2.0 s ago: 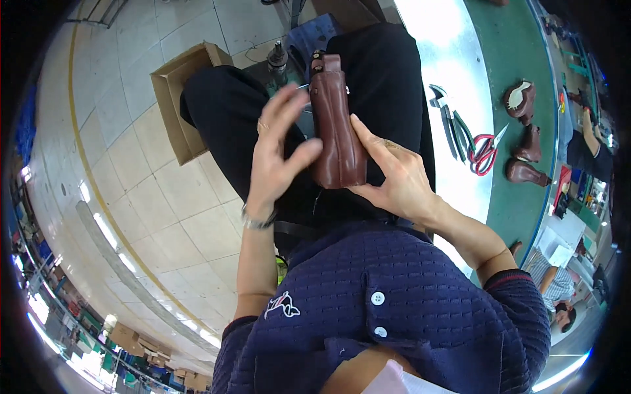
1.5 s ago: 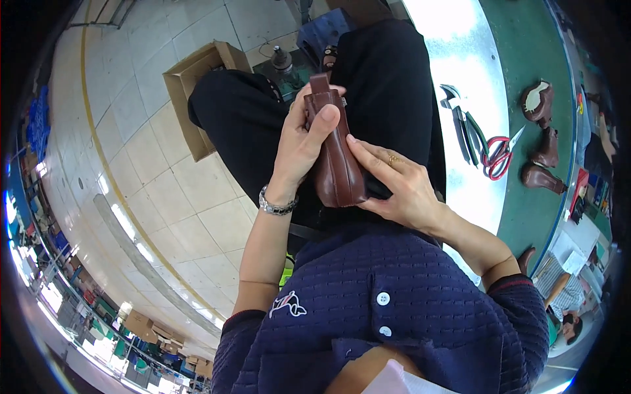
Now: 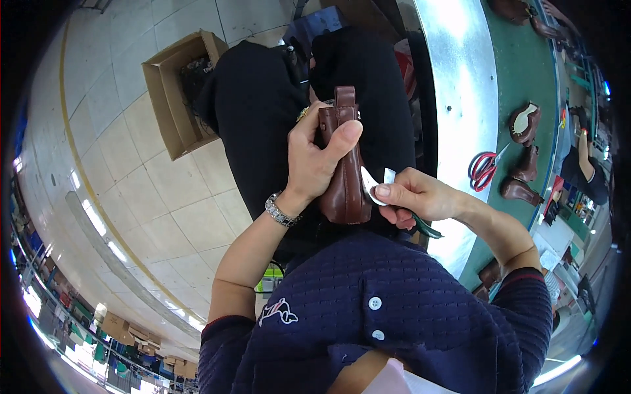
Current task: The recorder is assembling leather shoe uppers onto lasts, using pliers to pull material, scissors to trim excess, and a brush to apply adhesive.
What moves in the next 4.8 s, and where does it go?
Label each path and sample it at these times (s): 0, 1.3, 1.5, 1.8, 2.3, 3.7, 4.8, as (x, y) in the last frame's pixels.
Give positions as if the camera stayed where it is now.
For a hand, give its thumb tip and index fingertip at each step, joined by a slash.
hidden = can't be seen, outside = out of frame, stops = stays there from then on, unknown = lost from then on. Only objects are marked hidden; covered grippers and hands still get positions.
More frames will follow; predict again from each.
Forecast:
brown leather boot on a last: (344, 165) (334, 168) (339, 172) (337, 171) (330, 165) (336, 163) (337, 139)
green-handled lasting pliers: (394, 200) (380, 215) (386, 218) (393, 203) (374, 207) (384, 209) (441, 119)
left hand: (358, 127)/(346, 125) (341, 122)/(341, 120) (346, 126)/(347, 126) (347, 123)/(344, 130) (338, 112)/(338, 117) (339, 111)/(343, 116) (307, 89)/(318, 81)
right hand: (376, 186)/(399, 224) (362, 193)/(383, 226) (365, 194)/(392, 229) (360, 198)/(400, 220) (348, 190)/(376, 230) (361, 187)/(387, 225) (380, 150)/(371, 97)

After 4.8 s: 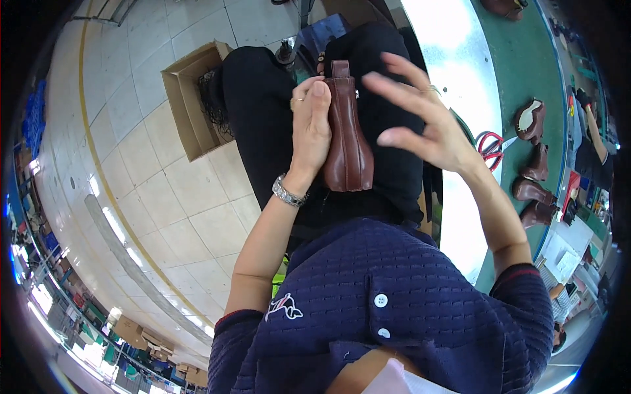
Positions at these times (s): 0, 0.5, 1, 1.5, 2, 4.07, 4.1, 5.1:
brown leather boot on a last: (346, 133) (342, 137) (308, 92) (303, 90) (303, 99) (320, 93) (321, 91) (316, 102)
green-handled lasting pliers: (461, 126) (461, 126) (461, 126) (461, 126) (461, 126) outside outside outside
thin black band: hidden hidden hidden (286, 38) (286, 63) (304, 65) (305, 62) (299, 63)
left hand: (317, 87)/(328, 82) (359, 186)/(324, 139) (315, 119)/(277, 81) (282, 4)/(266, 19) (276, 30)/(259, 21) (267, 20)/(265, 11) (268, 18)/(265, 8) (268, 41)/(262, 21)
right hand: (384, 138)/(371, 89) (344, 152)/(325, 125) (340, 162)/(349, 64) (306, 128)/(316, 67) (413, 106)/(432, 82) (320, 16)/outside (314, 17)/outside (291, 20)/outside

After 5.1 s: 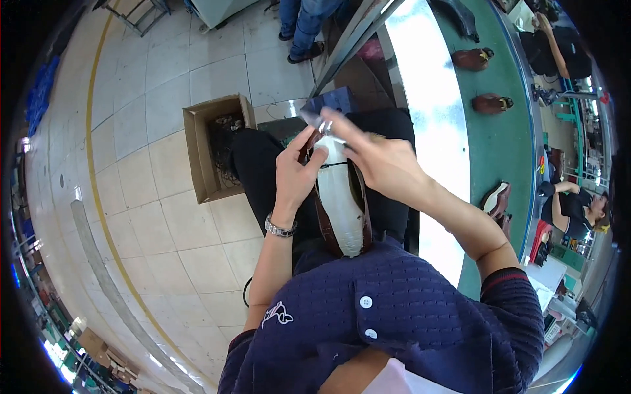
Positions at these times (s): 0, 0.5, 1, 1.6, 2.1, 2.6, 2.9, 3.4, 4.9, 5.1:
brown leather boot on a last: (341, 195) (331, 190) (331, 194) (335, 190) (341, 192) (338, 192) (341, 192) (364, 203) (342, 171) (347, 173)
green-handled lasting pliers: (340, 133) (433, 150) (436, 161) (436, 161) (436, 161) (436, 161) (436, 161) (436, 161) (351, 203) (358, 203)
red-handled scissors: (462, 220) (462, 220) (460, 216) (443, 224) (449, 218) (372, 221) (410, 206) (448, 120) (430, 93) (430, 93)
thin black band: (334, 164) (320, 159) (317, 161) (313, 160) (332, 160) (327, 157) (332, 158) (198, 261) hidden hidden
left hand: (321, 150)/(316, 128) (320, 125)/(321, 119) (280, 116)/(312, 116) (261, 150)/(271, 134) (329, 172)/(318, 153) (315, 165)/(312, 157) (322, 163)/(320, 155) (225, 213)/(224, 195) (319, 204)/(313, 209) (327, 203)/(324, 180)
right hand: (350, 152)/(329, 107) (428, 160)/(441, 145) (454, 214)/(461, 225) (437, 242)/(438, 240) (447, 225)/(441, 216) (384, 219)/(368, 243) (400, 218)/(402, 225) (443, 121)/(450, 119) (377, 217)/(343, 189) (375, 215)/(345, 191)

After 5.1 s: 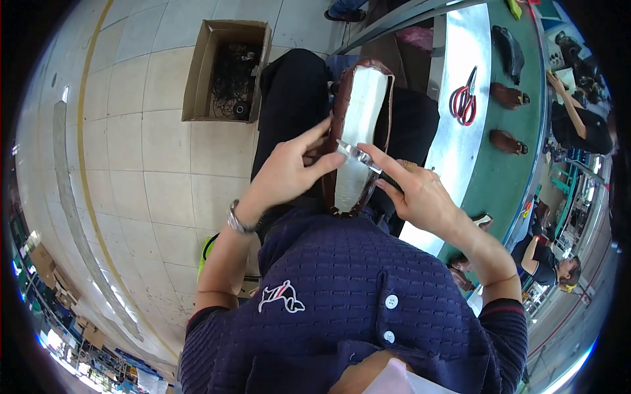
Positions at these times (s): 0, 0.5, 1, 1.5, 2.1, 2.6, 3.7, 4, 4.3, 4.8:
brown leather boot on a last: (359, 133) (353, 139) (351, 134) (349, 137) (352, 121) (351, 128) (395, 94) (395, 99) (394, 102) (393, 95)
green-handled lasting pliers: (370, 164) (378, 93) (367, 99) (360, 119) (352, 147) (362, 175) (441, 148) (445, 142) (437, 144) (448, 116)
left hand: (335, 151)/(338, 126) (355, 114)/(342, 89) (358, 119)/(349, 90) (336, 130)/(337, 102) (349, 179)/(336, 132) (353, 188)/(357, 178) (432, 77)/(417, 68) (398, 127)/(432, 77) (398, 130)/(426, 96) (401, 122)/(423, 93)
right hand: (382, 184)/(362, 144) (401, 131)/(371, 68) (390, 117)/(357, 80) (379, 139)/(351, 98) (386, 164)/(346, 129) (374, 187)/(328, 170) (441, 152)/(445, 123) (441, 141)/(439, 111) (433, 148)/(440, 121) (444, 129)/(455, 98)

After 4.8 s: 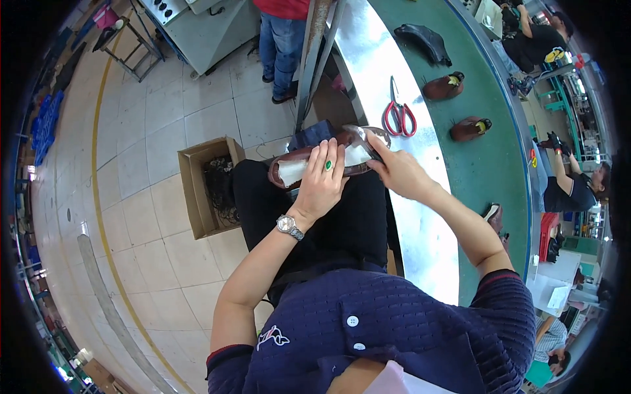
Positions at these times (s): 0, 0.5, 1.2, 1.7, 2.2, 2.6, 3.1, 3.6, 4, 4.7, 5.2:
brown leather boot on a last: (333, 156) (335, 155) (331, 157) (333, 151) (326, 147) (320, 148) (328, 143) (310, 204) (315, 208) (322, 235) (319, 241)
green-handled lasting pliers: (372, 150) (376, 140) (365, 134) (350, 144) (335, 147) (329, 137) (312, 149) (369, 174) (354, 204) (361, 259) (347, 261)
left hand: (343, 178)/(341, 146) (344, 173)/(341, 143) (345, 169)/(336, 143) (342, 161)/(332, 135) (323, 168)/(315, 143) (301, 172)/(288, 143) (303, 183)/(288, 142) (313, 196)/(304, 181) (331, 252)/(288, 190) (321, 213)/(318, 205) (319, 211)/(326, 214)
right hand: (374, 163)/(369, 131) (377, 149)/(373, 120) (369, 153)/(359, 116) (363, 158)/(353, 127) (347, 163)/(334, 124) (340, 157)/(329, 114) (327, 168)/(313, 131) (361, 182)/(359, 151) (357, 200)/(343, 205) (351, 251)/(356, 266) (335, 264)/(362, 282)

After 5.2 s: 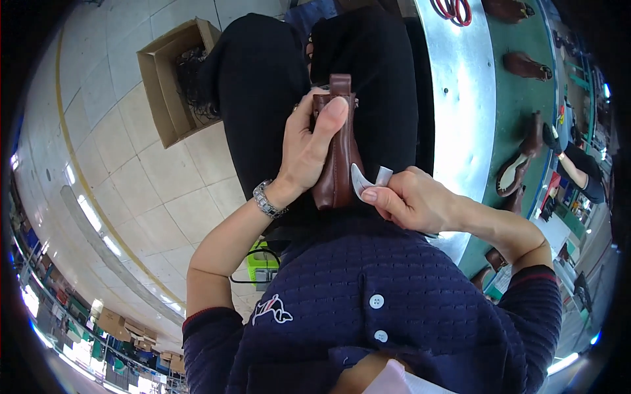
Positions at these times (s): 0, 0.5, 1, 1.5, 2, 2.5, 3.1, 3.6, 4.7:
brown leather boot on a last: (338, 153) (314, 140) (328, 154) (320, 153) (326, 139) (328, 150) (328, 144) (335, 146) (333, 142)
green-handled lasting pliers: (380, 189) (362, 178) (378, 190) (369, 182) (375, 182) (391, 185) (374, 186) (386, 182) (376, 177)
left hand: (345, 103)/(349, 108) (311, 79)/(327, 96) (325, 103)/(334, 114) (322, 104)/(332, 111) (315, 82)/(334, 95) (323, 92)/(332, 109) (320, 87)/(336, 101) (332, 93)/(337, 109) (323, 84)/(338, 100)
right hand: (364, 196)/(395, 222) (337, 184)/(381, 205) (352, 171)/(385, 213) (342, 185)/(386, 216) (350, 171)/(377, 212) (351, 184)/(407, 210) (346, 197)/(387, 207) (356, 172)/(398, 209) (351, 174)/(382, 211)

